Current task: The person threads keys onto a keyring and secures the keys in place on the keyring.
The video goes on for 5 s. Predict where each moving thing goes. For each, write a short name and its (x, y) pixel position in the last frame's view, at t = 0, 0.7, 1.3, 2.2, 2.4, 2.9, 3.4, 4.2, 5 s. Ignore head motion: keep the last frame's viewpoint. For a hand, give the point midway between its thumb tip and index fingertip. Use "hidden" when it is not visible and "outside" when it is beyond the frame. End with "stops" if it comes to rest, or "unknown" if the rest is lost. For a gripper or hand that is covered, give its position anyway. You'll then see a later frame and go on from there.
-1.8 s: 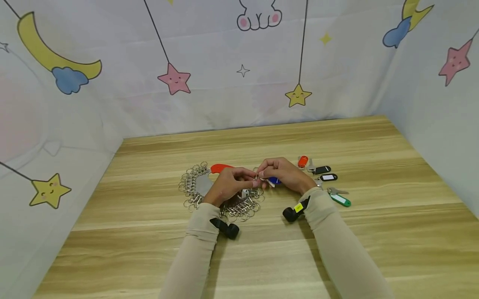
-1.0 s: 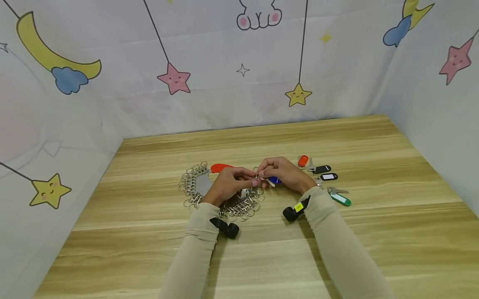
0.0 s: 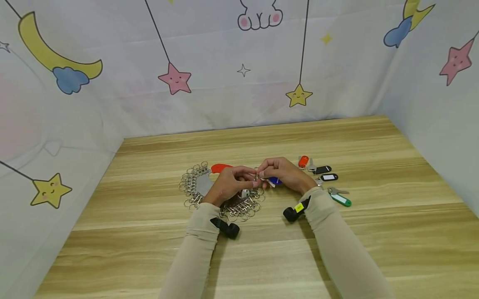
left hand: (254, 179) (254, 178) (254, 179) (254, 179) (254, 179) (255, 180) (255, 180) (252, 177) (259, 191)
right hand: (255, 173) (255, 173) (255, 173) (255, 173) (255, 173) (255, 174) (255, 175) (261, 179) (305, 159)

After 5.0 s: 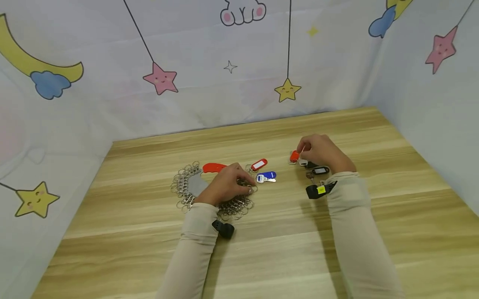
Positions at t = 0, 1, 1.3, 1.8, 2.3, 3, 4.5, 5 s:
key with red tag: (295, 157) (292, 137) (281, 161) (270, 188) (267, 188) (265, 187) (263, 186) (261, 184)
left hand: (250, 189) (250, 186) (248, 182) stops
right hand: (294, 154) (291, 125) (266, 153) (253, 186) (253, 181) (252, 182) (249, 181) (249, 180)

